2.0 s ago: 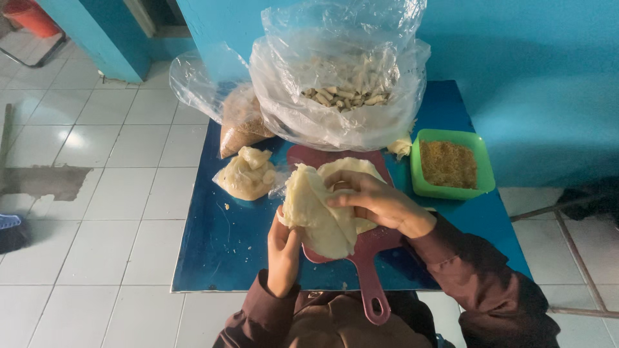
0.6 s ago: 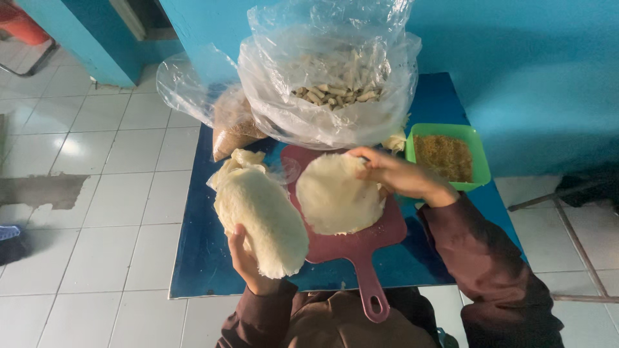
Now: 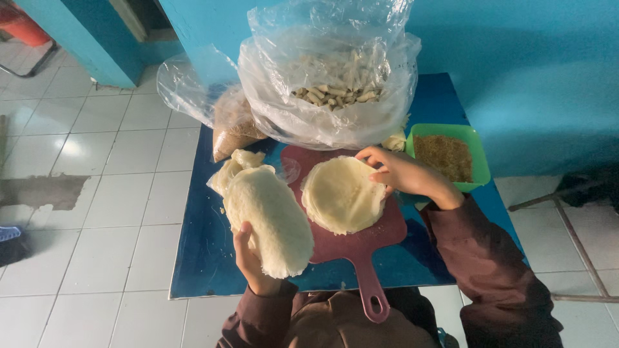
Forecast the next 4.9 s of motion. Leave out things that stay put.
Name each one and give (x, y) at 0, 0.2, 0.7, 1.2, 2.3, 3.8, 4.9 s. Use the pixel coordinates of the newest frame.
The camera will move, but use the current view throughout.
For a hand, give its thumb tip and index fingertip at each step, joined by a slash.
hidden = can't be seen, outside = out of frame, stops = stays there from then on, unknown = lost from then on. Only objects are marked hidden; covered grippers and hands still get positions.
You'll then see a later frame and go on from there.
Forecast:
stack of pale round wrappers: (269, 220) (287, 219) (303, 202) (302, 204) (312, 227) (275, 234) (276, 235)
thin pale round wrapper: hidden hidden hidden (323, 217) (343, 197) (343, 190) (342, 189)
left hand: (244, 225)/(263, 197) (266, 221)/(269, 198) (307, 231)/(306, 213) (305, 222)/(300, 213) (299, 234)/(290, 212) (249, 230)/(274, 203) (249, 232)/(274, 205)
right hand: (368, 178)/(357, 159) (364, 173)/(364, 150) (318, 238)/(321, 222) (336, 205)/(337, 199) (352, 166)/(356, 162) (365, 175)/(366, 155) (335, 218)/(341, 214)

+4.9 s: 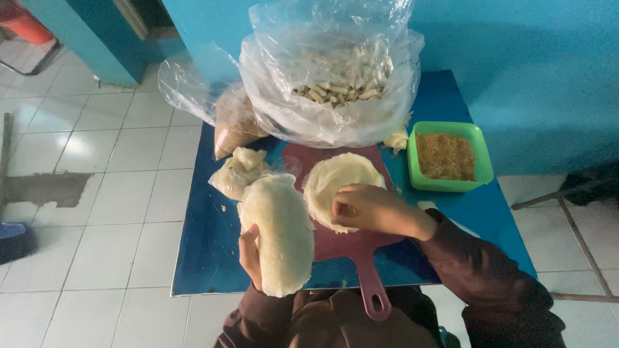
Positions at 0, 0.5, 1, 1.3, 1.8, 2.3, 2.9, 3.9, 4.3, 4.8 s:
stack of pale round wrappers: (278, 233) (283, 231) (285, 230) (302, 226) (305, 202) (302, 198) (303, 199) (305, 200) (306, 205) (306, 210)
left hand: (251, 229)/(276, 203) (259, 224)/(283, 199) (262, 223)/(280, 198) (285, 223)/(281, 194) (297, 226)/(298, 207) (311, 227)/(301, 208) (306, 225)/(298, 210) (302, 219)/(300, 213) (306, 223)/(300, 213) (318, 226)/(303, 209)
right hand: (337, 216)/(342, 212) (361, 149)/(358, 145) (349, 157)/(353, 154) (345, 158)/(348, 153) (325, 234)/(328, 219) (324, 232)/(320, 215) (332, 212)/(333, 203) (323, 222)/(320, 213) (324, 214)/(325, 208) (327, 209)/(325, 195)

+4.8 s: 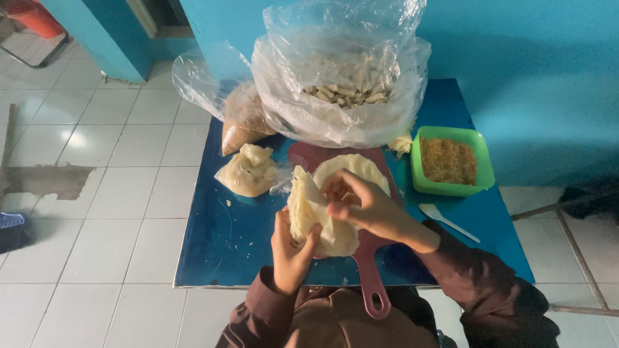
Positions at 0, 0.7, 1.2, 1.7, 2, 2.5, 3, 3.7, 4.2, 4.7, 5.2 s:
stack of pale round wrappers: (308, 211) (316, 220) (323, 229) (317, 224) (315, 222) (295, 212) (271, 194) (256, 200) (258, 202) (268, 204) (313, 198)
thin pale round wrapper: (331, 220) (338, 221) (343, 224) (337, 223) (333, 222) (346, 193) (356, 166) (342, 172) (344, 193) (346, 194) (359, 180)
left hand: (319, 226)/(305, 209) (314, 230)/(293, 207) (323, 234)/(308, 196) (325, 239)/(303, 195) (321, 243)/(308, 187) (282, 212)/(288, 184) (241, 209)/(258, 189) (224, 211)/(237, 189) (228, 212)/(240, 192) (239, 211)/(252, 191) (295, 203)/(312, 185)
right hand: (329, 209)/(327, 195) (336, 200)/(337, 194) (340, 202)/(338, 193) (333, 225)/(329, 202) (328, 218)/(325, 205) (368, 167)/(367, 162) (399, 133)/(393, 129) (373, 165)/(368, 137) (368, 186)/(357, 165) (370, 196)/(362, 175) (320, 238)/(322, 219)

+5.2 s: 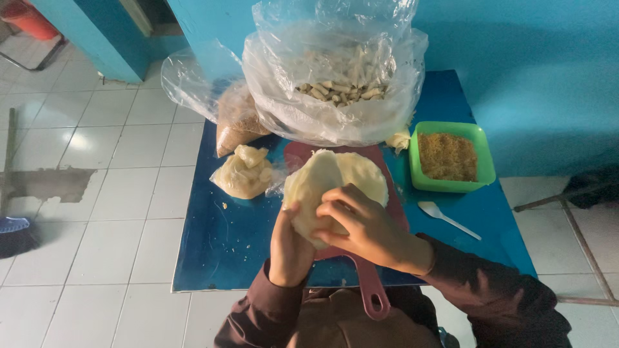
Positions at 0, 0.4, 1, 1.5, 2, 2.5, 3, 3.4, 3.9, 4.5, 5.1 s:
stack of pale round wrappers: (311, 196) (313, 193) (307, 203) (285, 200) (266, 196) (267, 196) (268, 197) (270, 198) (272, 199) (280, 199) (307, 190)
thin pale round wrapper: hidden (328, 195) (346, 180) (377, 169) (346, 189) (344, 190) (344, 191) (342, 196) (346, 194) (345, 191) (354, 175)
left hand: (293, 203)/(311, 183) (304, 207)/(313, 179) (291, 205)/(307, 185) (256, 207)/(272, 188) (237, 205)/(250, 187) (240, 204)/(252, 183) (241, 204)/(254, 186) (244, 204)/(257, 186) (246, 205)/(259, 184) (256, 204)/(270, 185) (296, 214)/(301, 169)
right hand: (319, 237)/(321, 218) (323, 227)/(328, 207) (367, 157)/(361, 161) (402, 145)/(391, 126) (371, 179)/(352, 147) (368, 183)/(348, 151) (358, 179)/(353, 161) (325, 179)/(319, 173) (346, 166)/(340, 159) (369, 212)/(368, 207) (318, 242)/(316, 219)

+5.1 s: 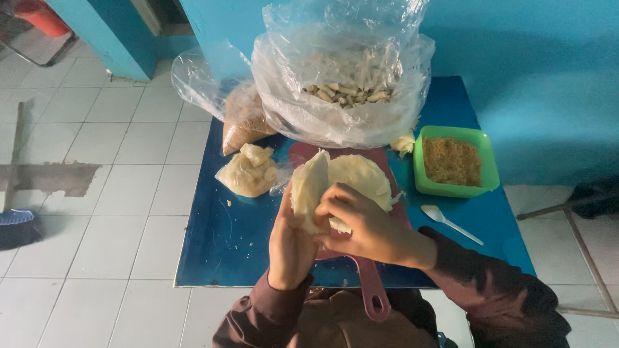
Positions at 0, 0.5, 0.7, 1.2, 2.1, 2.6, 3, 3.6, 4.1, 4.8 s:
stack of pale round wrappers: (310, 190) (321, 194) (321, 192) (323, 192) (324, 184) (320, 191) (322, 194) (306, 188) (317, 195) (325, 206)
left hand: (298, 214)/(305, 170) (317, 215)/(307, 160) (319, 212)/(309, 158) (315, 203)/(308, 158) (311, 207)/(329, 167) (335, 198)/(317, 158) (319, 189)/(315, 163) (284, 171)/(297, 159) (295, 179)/(310, 169) (308, 185)/(324, 175)
right hand: (319, 242)/(318, 219) (334, 208)/(335, 204) (334, 204)/(335, 201) (332, 201)/(332, 191) (330, 186)/(329, 172) (329, 196)/(331, 171) (324, 189)/(327, 166) (353, 172)/(358, 154) (350, 163)/(350, 166) (341, 164)/(345, 161)

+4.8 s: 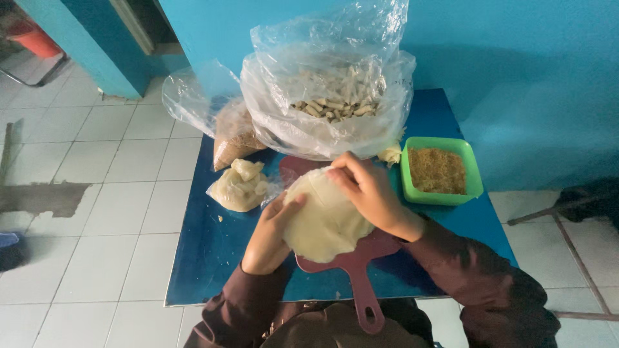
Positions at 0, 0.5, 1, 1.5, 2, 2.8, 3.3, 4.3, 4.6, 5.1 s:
stack of pale round wrappers: (317, 217) (307, 209) (304, 209) (303, 208) (286, 199) (255, 196) (255, 201) (269, 207) stops
thin pale round wrapper: (335, 205) (342, 202) (337, 197) (346, 197) (353, 180) (322, 180) (338, 203) (339, 206) stops
left hand: (300, 198)/(316, 187) (287, 194)/(304, 181) (289, 195)/(303, 181) (288, 194)/(302, 179) (257, 190)/(273, 174) (225, 188)/(245, 170) (225, 190)/(246, 173) (244, 194)/(259, 179) (246, 196)/(260, 180) (249, 197)/(263, 182)
right hand: (332, 175)/(336, 172) (359, 170)/(350, 171) (347, 185)/(341, 173) (353, 170)/(359, 170) (377, 148)/(369, 152) (355, 177)/(335, 148) (358, 189)/(350, 175) (354, 226)/(356, 222) (356, 230)/(360, 226) (364, 186)/(371, 180)

